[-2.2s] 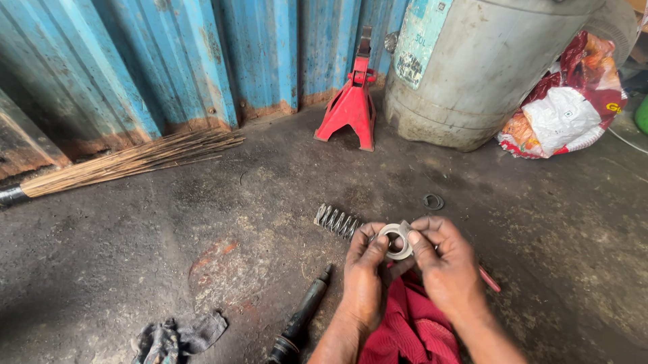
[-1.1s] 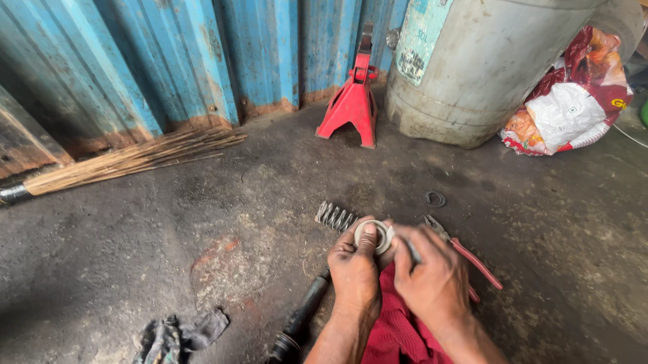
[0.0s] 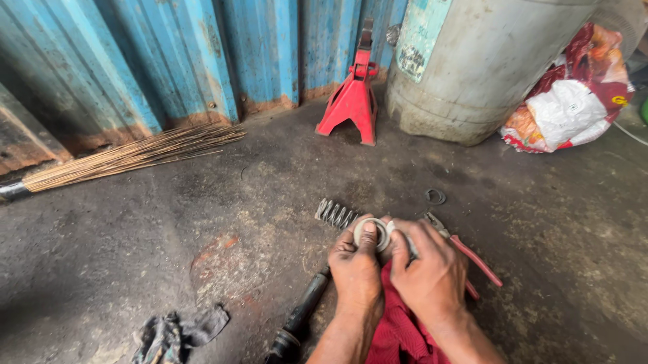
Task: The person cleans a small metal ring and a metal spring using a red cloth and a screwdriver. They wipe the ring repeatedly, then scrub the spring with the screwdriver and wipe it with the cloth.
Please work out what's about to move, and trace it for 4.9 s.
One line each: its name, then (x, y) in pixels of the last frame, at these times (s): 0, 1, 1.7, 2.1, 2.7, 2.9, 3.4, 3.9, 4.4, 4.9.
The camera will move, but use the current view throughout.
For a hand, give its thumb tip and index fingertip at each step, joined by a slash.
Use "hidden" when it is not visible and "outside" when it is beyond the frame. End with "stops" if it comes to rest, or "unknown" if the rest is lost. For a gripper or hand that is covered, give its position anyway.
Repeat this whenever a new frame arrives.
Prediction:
small metal ring: (372, 235) (365, 231) (384, 242) (375, 240) (372, 243) (377, 243) (373, 239) (371, 240) (380, 237) (388, 243)
small grey scraper strip: (404, 241) (399, 247) (402, 233) (397, 239) (395, 243) (394, 244) (391, 239) (403, 248) (399, 234) (431, 233)
left hand: (366, 225)/(371, 217) (360, 224)/(363, 215) (384, 229)/(397, 227) (376, 229)/(387, 227) (378, 230)/(387, 231) (379, 231)/(388, 234) (371, 230)/(380, 225) (364, 232)/(371, 224) (372, 232)/(380, 222) (385, 231)/(396, 227)
right hand: (394, 241)/(394, 232) (386, 249)/(388, 239) (410, 234)/(405, 224) (402, 243)/(398, 234) (404, 243)/(399, 232) (405, 244)/(401, 234) (396, 248)/(396, 237) (391, 249)/(393, 242) (405, 239)/(400, 233) (421, 228)/(420, 223)

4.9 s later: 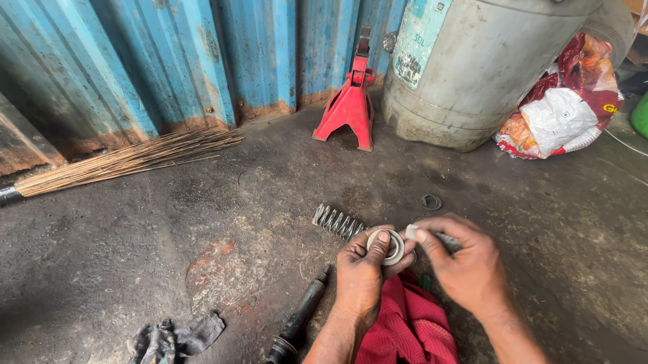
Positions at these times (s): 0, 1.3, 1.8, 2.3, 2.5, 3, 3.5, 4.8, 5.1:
small metal ring: (385, 247) (368, 246) (361, 234) (374, 244) (372, 245) (364, 238) (397, 238) (367, 247) (357, 239)
small grey scraper strip: (427, 237) hidden (408, 251) (397, 247) (407, 263) (395, 267) (408, 232) (402, 262) (389, 273)
left hand: (381, 235)/(392, 230) (368, 234)/(376, 232) (356, 223)/(367, 217) (373, 231)/(382, 227) (370, 235)/(377, 228) (360, 230)/(368, 221) (378, 237)/(381, 226) (363, 233)/(373, 228) (353, 225)/(360, 216)
right hand: (418, 232)/(416, 226) (401, 244)/(397, 239) (400, 244)/(400, 239) (402, 242)/(404, 237) (402, 241)/(401, 236) (388, 254)/(391, 248) (410, 232)/(406, 232) (394, 248)/(394, 241) (380, 265)/(382, 256)

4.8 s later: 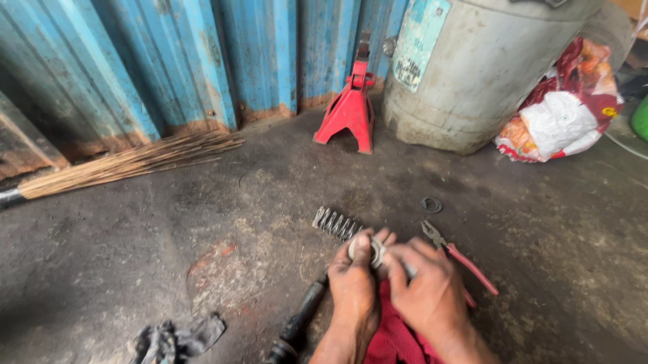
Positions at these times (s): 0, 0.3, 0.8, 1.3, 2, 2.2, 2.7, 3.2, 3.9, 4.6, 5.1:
small metal ring: (367, 251) (357, 243) (358, 241) (361, 240) (365, 240) (367, 240) (380, 252) (355, 258) (384, 325) (394, 239) (371, 257)
red cloth: (396, 336) (396, 336) (406, 308) (410, 303) (408, 303) (398, 295) (399, 306) (418, 312) (435, 347) stops
black shock absorber rod: (301, 320) (301, 320) (301, 320) (301, 320) (301, 320) (301, 320) (301, 320) (301, 320) (320, 286) (405, 273) (372, 272)
small grey scraper strip: (402, 265) (389, 276) hidden hidden hidden hidden hidden hidden hidden hidden hidden
left hand: (362, 236)/(373, 231) (353, 228)/(360, 220) (318, 227)/(359, 212) (374, 242)/(372, 217) (370, 248)/(386, 220) (334, 234)/(369, 212) (362, 234)/(395, 239) (313, 233)/(356, 225) (317, 289)/(301, 288) (391, 279)/(392, 250) (370, 288)/(367, 248)
right hand: (394, 251)/(394, 244) (381, 268)/(382, 259) (402, 277)/(406, 271) (400, 265)/(392, 249) (396, 254)/(397, 244) (400, 257)/(402, 251) (424, 253)/(410, 246) (459, 286)/(473, 261) (379, 329)/(395, 322) (397, 256)/(400, 232) (369, 276)/(378, 251)

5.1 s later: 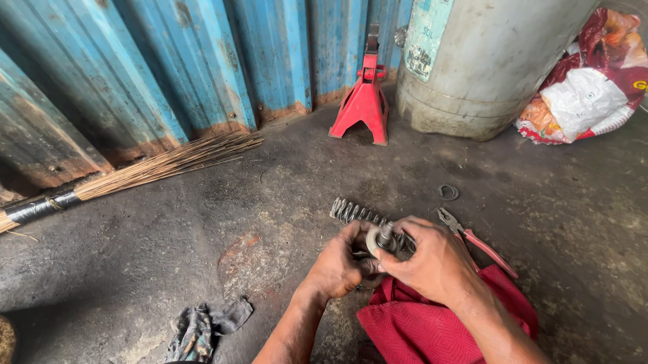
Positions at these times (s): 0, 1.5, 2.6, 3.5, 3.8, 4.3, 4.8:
red cloth: (440, 326) (443, 324) (519, 274) (422, 284) (461, 269) (454, 278) (426, 273)
metal coil spring: (360, 215) (360, 215) (376, 222) (341, 227) (345, 220) (366, 237) (363, 237)
black shock absorber rod: (377, 251) (372, 240) (279, 270) stops
left hand: (382, 270)/(380, 233) (385, 266)/(371, 242) (367, 227)/(377, 209) (331, 201)/(353, 224) (360, 207)/(356, 211) (388, 256)/(369, 227) (388, 252)/(387, 237)
right hand: (380, 258)/(388, 235) (413, 347)/(409, 281) (563, 225)/(551, 221) (448, 273)/(430, 256) (495, 263)/(515, 245) (461, 285)/(461, 287) (428, 222)/(427, 219)

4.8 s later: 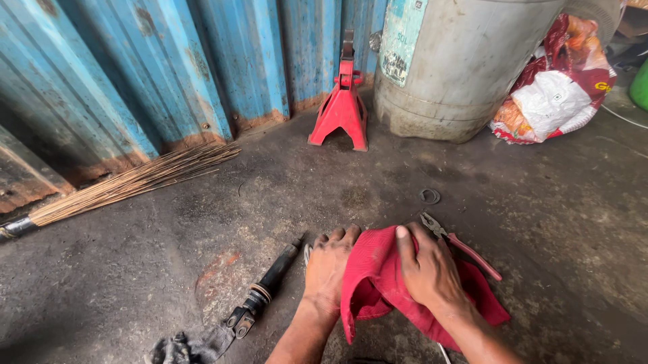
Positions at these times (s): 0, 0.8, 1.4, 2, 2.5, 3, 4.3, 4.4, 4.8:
red cloth: (405, 281) (396, 283) (423, 268) (422, 271) (431, 268) stops
metal coil spring: (339, 255) (323, 250) (311, 247) (290, 249) (339, 260) (365, 295) (364, 289) stops
black shock absorber rod: (264, 288) (264, 288) (264, 288) (264, 288) (264, 288) (293, 261) (405, 274) (428, 282) (405, 261)
left hand: (367, 263)/(366, 248) (343, 282)/(359, 243) (325, 237)/(317, 233) (300, 240)/(287, 242) (353, 267)/(338, 271) (312, 263)/(301, 256) (414, 287)/(398, 291) (435, 297)/(418, 295) (410, 273)/(394, 281)
right hand: (405, 230)/(404, 227) (415, 242)/(414, 252) (451, 240)/(472, 231) (426, 223)/(446, 218) (348, 295)/(383, 252) (373, 260)/(376, 245) (457, 217)/(440, 227) (491, 211)/(479, 215) (445, 219)/(425, 228)

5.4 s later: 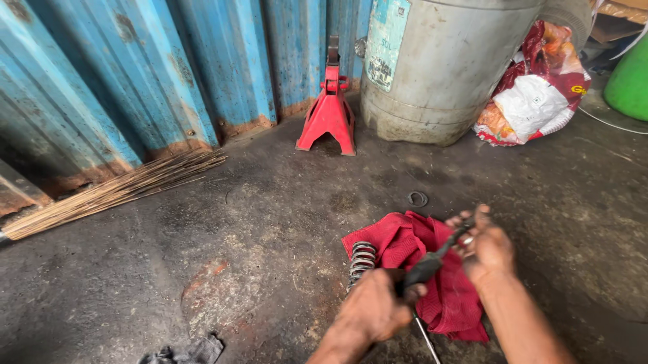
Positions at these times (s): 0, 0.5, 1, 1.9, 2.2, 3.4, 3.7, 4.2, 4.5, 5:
red cloth: (420, 265) (420, 265) (420, 265) (420, 265) (420, 265) (420, 267) (411, 252) (446, 262) (401, 269) (413, 270)
black shock absorber rod: (415, 276) (379, 273) (365, 277) (339, 278) (337, 273) (311, 263) (339, 287) (303, 284) (329, 304) (347, 296)
left hand: (421, 291)/(404, 294) (386, 271)/(376, 270) (378, 276)/(367, 286) (360, 293)/(339, 279) (359, 285)/(336, 276) (326, 263)/(307, 261) (341, 297)/(332, 289) (299, 297)/(291, 291) (333, 322)/(323, 315) (355, 316)/(349, 311)
right hand: (482, 205)/(467, 213) (445, 207)/(427, 218) (408, 235)/(392, 243) (384, 247)/(395, 275) (378, 252)/(388, 278) (433, 248)/(418, 245) (372, 299)/(365, 261) (470, 225)/(474, 219) (363, 312)/(344, 266) (377, 279)/(364, 245)

